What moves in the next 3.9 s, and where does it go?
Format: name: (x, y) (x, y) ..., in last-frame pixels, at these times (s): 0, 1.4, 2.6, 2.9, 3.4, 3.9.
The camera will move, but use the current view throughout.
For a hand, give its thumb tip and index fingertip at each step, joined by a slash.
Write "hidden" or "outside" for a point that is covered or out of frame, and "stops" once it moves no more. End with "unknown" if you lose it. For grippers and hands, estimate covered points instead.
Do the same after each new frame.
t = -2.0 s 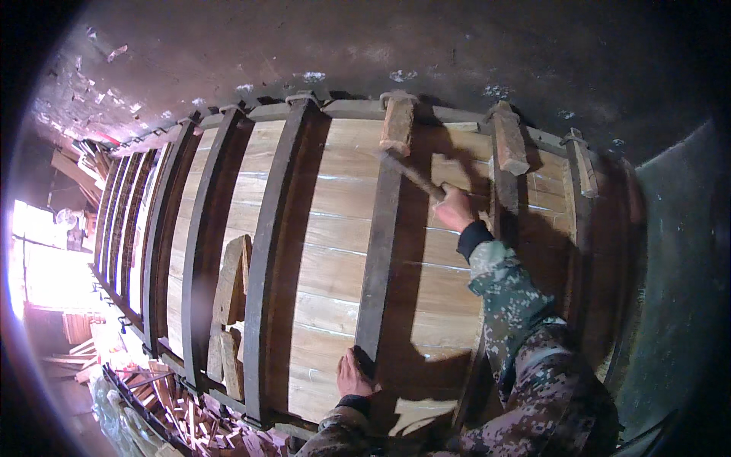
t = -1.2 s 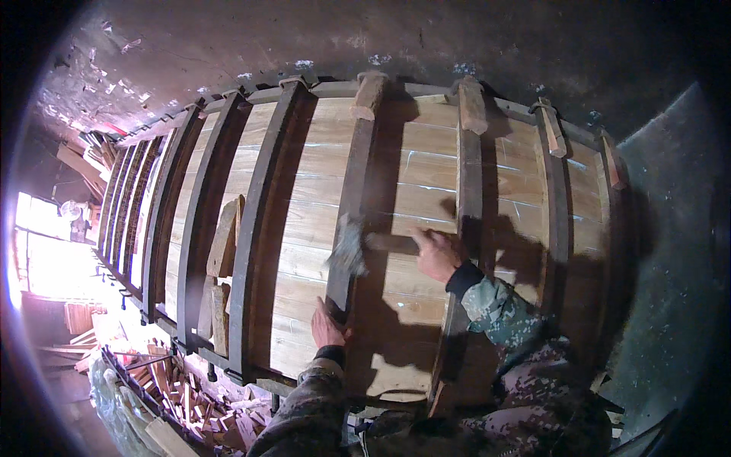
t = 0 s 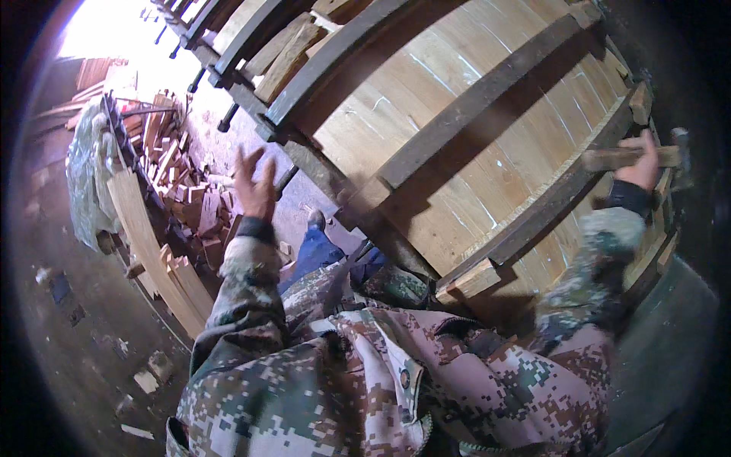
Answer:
hatchet with wooden handle: (645, 158) (351, 214) (403, 144) (481, 107) (468, 121) (478, 123)
pale wooden wedge: hidden (287, 63) outside outside outside outside
left hand: (277, 159)/(250, 143) (262, 73)/(277, 67) (381, 31)/(376, 10) (411, 11)/outside outside outside
right hand: (622, 125)/(618, 126) (319, 235)/(326, 240) (370, 163)/(379, 166) (445, 118)/(462, 120) (440, 124)/(465, 134) (442, 131)/(467, 141)

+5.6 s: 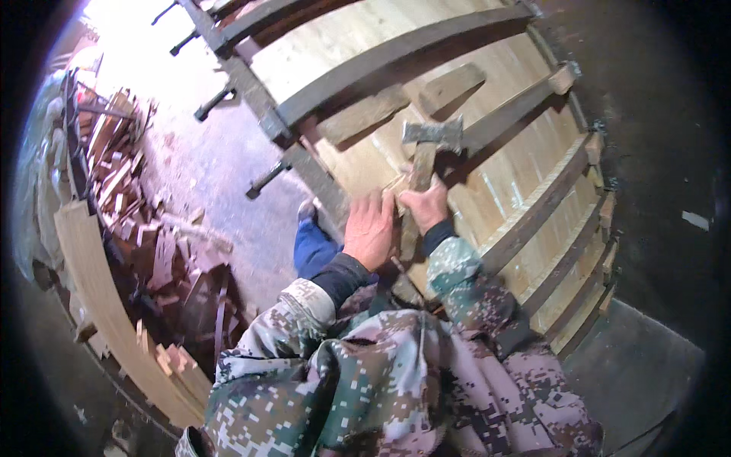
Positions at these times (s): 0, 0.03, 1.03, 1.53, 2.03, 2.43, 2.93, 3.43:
hatchet with wooden handle: (424, 162) (426, 162) (470, 243) (462, 248) (476, 242) (477, 240) (474, 238) (596, 199)
broad thick wooden wedge: (451, 88) (451, 88) (451, 88) (454, 88) (439, 90) (441, 150) (384, 202) (394, 200)
long rough wooden wedge: (363, 115) (363, 115) (353, 105) (362, 115) stops
small thin wooden wedge: (396, 185) (396, 182) (430, 144) stops
left hand: (386, 229)/(385, 196) (389, 221)/(390, 186) (325, 116)/(326, 118) (439, 114)/(434, 90) (444, 50)/outside (452, 120)/(461, 92) (441, 165)/(438, 130) (436, 200)/(440, 154)
right hand: (403, 193)/(406, 172) (405, 194)/(407, 171) (447, 267)/(450, 252) (439, 273)/(444, 258) (454, 265)/(455, 253) (456, 265)/(457, 249) (455, 266)/(456, 249) (577, 186)/(574, 187)

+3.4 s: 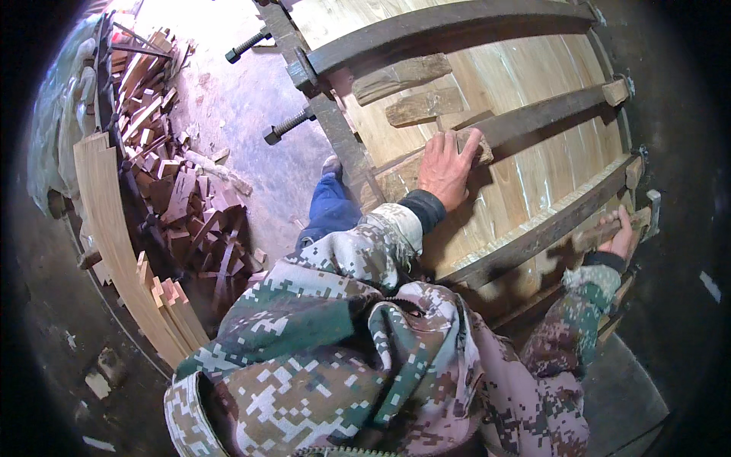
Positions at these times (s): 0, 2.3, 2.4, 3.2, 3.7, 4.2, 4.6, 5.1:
hatchet with wooden handle: (626, 224) (546, 129) (612, 111) (611, 112) (556, 111) (530, 124) (564, 156) (620, 187)
broad thick wooden wedge: (417, 169) (431, 160) (432, 158) (432, 158) (432, 157) (427, 160) (444, 165) (426, 170)
left hand: (461, 178)/(474, 130) (441, 167)/(421, 131) (435, 176)/(426, 129) (433, 176)/(428, 124) (437, 175)/(434, 126) (442, 167)/(417, 128) (450, 175)/(448, 130) (329, 176)/(291, 143)
right hand: (610, 204)/(607, 204) (587, 92)/(584, 85) (608, 121)/(607, 121) (591, 108)/(592, 113) (582, 98)/(581, 96) (573, 95)/(571, 93) (554, 167)/(557, 164) (604, 185)/(606, 186)

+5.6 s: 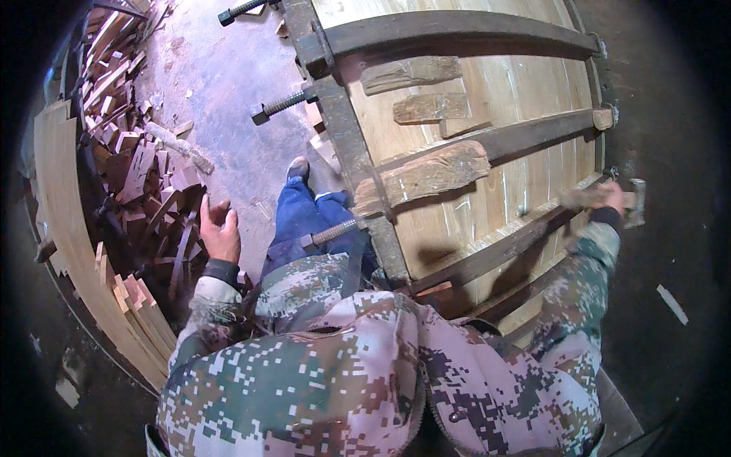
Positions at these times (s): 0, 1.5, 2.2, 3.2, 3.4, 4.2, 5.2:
hatchet with wooden handle: (614, 200) (564, 80) (527, 126) (675, 348) (625, 251) (519, 186) (542, 150)
broad thick wooden wedge: (425, 177) (425, 177) (425, 177) (425, 177) (425, 177) (459, 164) (443, 172)
left hand: (234, 211)/(210, 193) (221, 154)/(230, 136) (210, 160)/(214, 145) (214, 190)/(220, 172) (228, 190)/(233, 173) (446, 185)/(462, 138) (449, 189)/(453, 146)
right hand: (586, 177)/(586, 177) (548, 123)/(567, 112) (516, 144)/(529, 154) (689, 312)/(685, 318) (586, 257)/(587, 259) (516, 235)/(526, 222) (523, 169)/(528, 172)

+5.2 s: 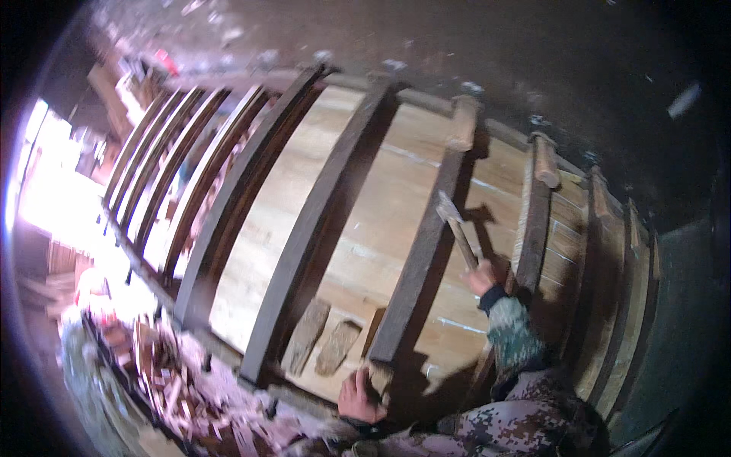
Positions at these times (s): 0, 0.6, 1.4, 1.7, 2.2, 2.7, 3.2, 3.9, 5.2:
hatchet with wooden handle: (459, 234) (479, 370) (432, 427) (401, 452) outside (315, 453) (345, 428) (327, 343) (310, 316)
long rough wooden wedge: (306, 336) (305, 336) (298, 384) (234, 394) (192, 367) (236, 364) (236, 370) (236, 370) (260, 320)
short flat wooden wedge: (337, 347) (337, 347) (337, 347) (337, 347) (337, 347) (337, 347) (346, 337) (289, 321) (338, 349)
small thin wooden wedge: (371, 331) (371, 331) (371, 331) (371, 331) (371, 331) (371, 331) (371, 331) (371, 331) (355, 347)
left hand: (389, 392)/(364, 368) (344, 346)/(313, 318) (311, 387)/(311, 376) (239, 374)/(229, 343) (227, 310)/(231, 282) (288, 314)/(281, 284) (333, 351)/(328, 319) (265, 316)/(292, 317) (296, 333)/(287, 296)
right hand: (462, 271)/(469, 265) (475, 403)/(479, 407) (424, 450)/(431, 451) outside outside outside (327, 452)/outside (347, 380)/(356, 360) (353, 354)/(361, 357)

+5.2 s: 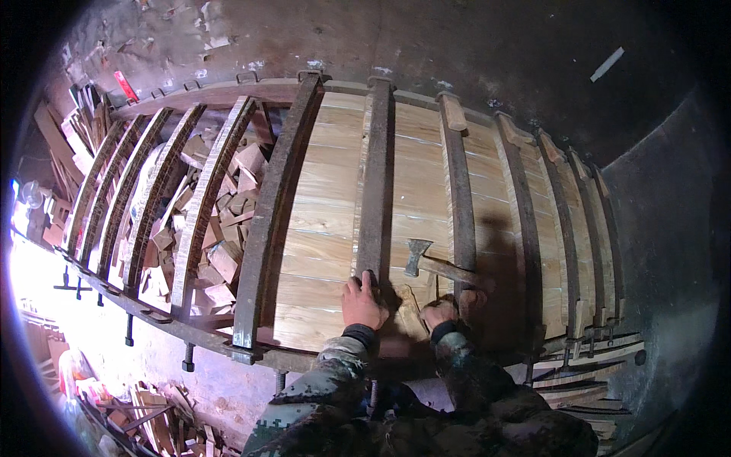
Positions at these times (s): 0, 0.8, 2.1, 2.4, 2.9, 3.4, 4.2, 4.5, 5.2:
hatchet with wooden handle: (440, 266) (440, 266) (426, 220) (424, 248) (317, 99) (319, 109) (406, 127) (418, 99) (381, 76)
long rough wooden wedge: (368, 291) (371, 242) (370, 232) (368, 232) (358, 236) (360, 235) (369, 232) stops
small thin wooden wedge: (432, 299) (397, 171) (383, 89) stops
left hand: (381, 306)/(364, 272) (381, 257)/(353, 225) (380, 259)/(351, 238) (382, 255)/(354, 232) (391, 254)/(360, 229) (391, 257)/(361, 230) (381, 255)/(353, 231) (379, 254)/(349, 235) (377, 259)/(347, 240)
right hand: (427, 311)/(431, 313) (397, 182)/(394, 170) (428, 235)/(421, 222) (445, 289)/(440, 274) (384, 133)/(379, 114) (370, 129)/(373, 124) (394, 158)/(398, 160) (419, 146)/(421, 134) (383, 115)/(381, 112)

